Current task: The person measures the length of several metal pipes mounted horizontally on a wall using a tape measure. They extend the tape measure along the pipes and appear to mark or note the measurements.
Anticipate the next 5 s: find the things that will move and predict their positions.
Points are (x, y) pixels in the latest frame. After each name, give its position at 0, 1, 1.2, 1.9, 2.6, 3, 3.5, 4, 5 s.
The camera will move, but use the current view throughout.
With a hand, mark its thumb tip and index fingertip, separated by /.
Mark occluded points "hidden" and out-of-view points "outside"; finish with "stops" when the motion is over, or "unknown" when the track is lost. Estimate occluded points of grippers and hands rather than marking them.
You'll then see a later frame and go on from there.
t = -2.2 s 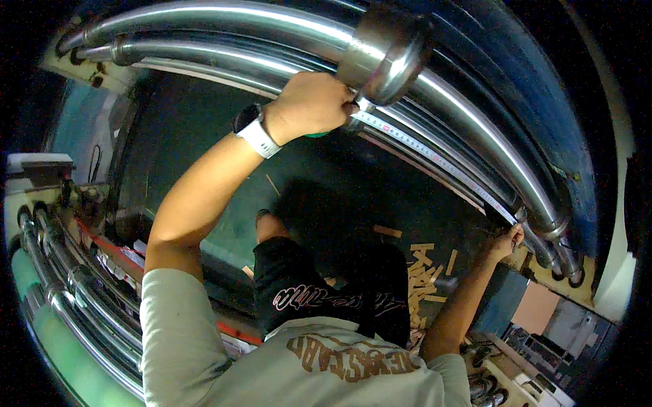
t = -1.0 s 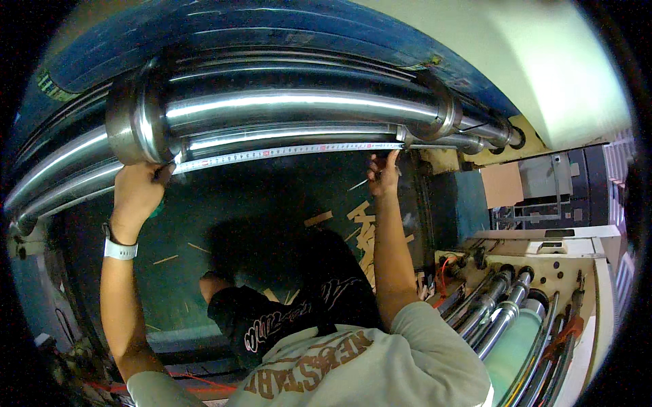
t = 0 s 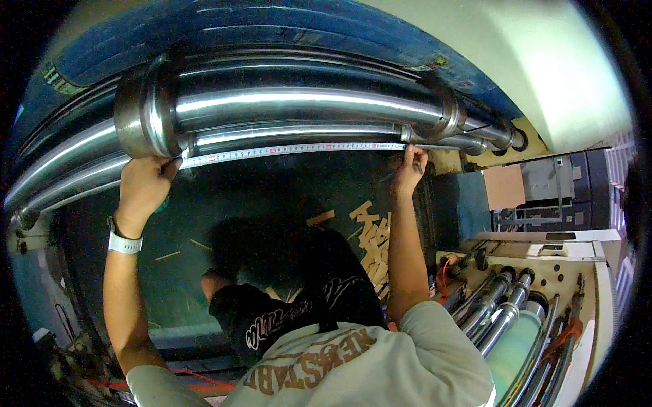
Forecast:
green tape measure: (163, 203) (203, 177) (207, 169) (165, 202) (163, 203) (163, 203) (165, 203) (180, 195) (196, 181)
slim metal hex key: (393, 173) hidden hidden (368, 189) (366, 182) (366, 182) (391, 179) hidden hidden
right hand: (411, 148)/(410, 153) (423, 143)/(421, 143) (422, 143)/(421, 144) (403, 154)/(386, 155) (404, 153)/(385, 153) (402, 152)/(385, 152) (410, 153)/(409, 157) (417, 148)/(416, 150) (426, 144)/(425, 147)

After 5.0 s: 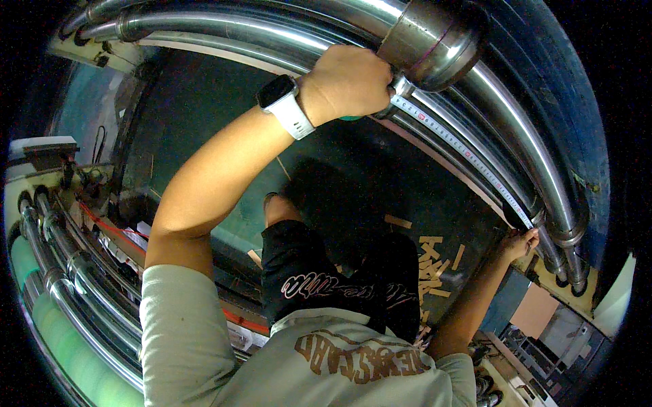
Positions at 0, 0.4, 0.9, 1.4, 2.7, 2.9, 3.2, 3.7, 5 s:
green tape measure: (352, 117) (350, 116) (348, 115) (338, 112) (246, 232) (228, 230) (228, 230) (239, 226) (293, 257)
left hand: (381, 89)/(370, 86) (387, 88)/(372, 81) (371, 86)/(364, 83) (372, 85)/(358, 80) (274, 211)/(266, 214) (254, 215)/(248, 213) (250, 217)/(248, 218) (260, 213)/(255, 215) (292, 246)/(291, 243)
right hand: (535, 230)/(531, 232) (536, 230)/(531, 234) (536, 230)/(531, 230) (529, 227)/(527, 228) (512, 237)/(516, 234) (513, 237)/(515, 233) (509, 236)/(511, 232) (505, 229)/(507, 231) (551, 197)/(552, 190)

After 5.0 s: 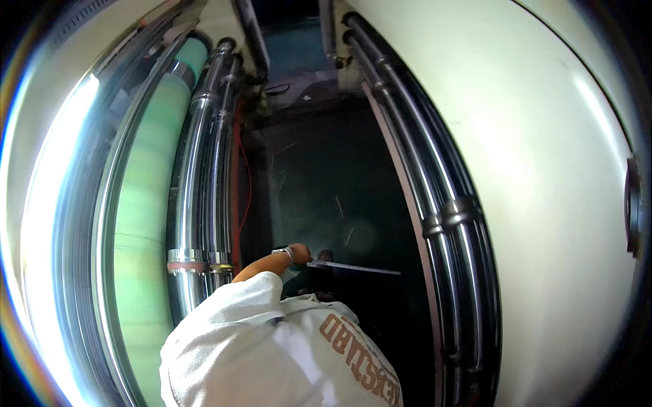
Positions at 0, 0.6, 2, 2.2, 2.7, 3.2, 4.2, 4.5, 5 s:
green tape measure: (300, 264) (288, 231) (345, 252) (345, 225) (343, 206) (341, 215) (373, 239) (376, 234) (371, 243)
slim metal hex key: hidden (373, 193) (245, 121) (269, 143) (239, 229) (213, 258) hidden hidden hidden
thick silver hex key: hidden hidden hidden hidden hidden (212, 242) (188, 124) (187, 145) (189, 142)
left hand: (306, 258)/(306, 257) (293, 224)/(287, 227) (332, 250)/(337, 256) (332, 231)/(338, 231) (336, 217)/(340, 213) (335, 221)/(338, 219) (358, 246)/(365, 244) (364, 241)/(370, 239) (358, 250)/(364, 247)
right hand: (476, 378)/(481, 374) (370, 196)/(371, 196) (250, 123)/(252, 117) (270, 142)/(269, 141) (237, 223)/(240, 224) (217, 243)/(213, 244) (189, 117)/(186, 119) (187, 139)/(187, 138) (187, 136)/(187, 137)

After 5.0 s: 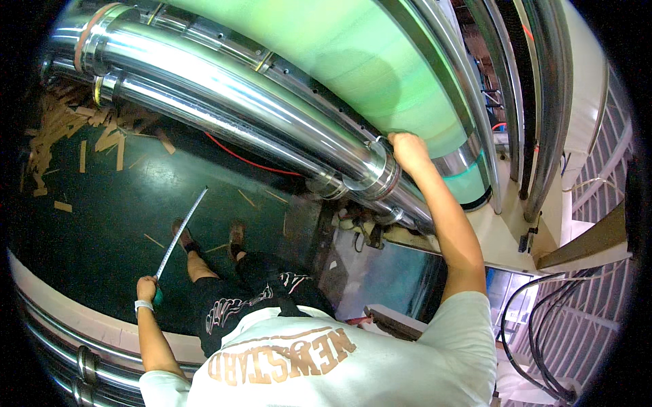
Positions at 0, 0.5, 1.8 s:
green tape measure: (158, 295) (169, 298) (173, 300)
left hand: (154, 276)/(156, 283) (167, 280)/(167, 285) (171, 283)/(171, 289)

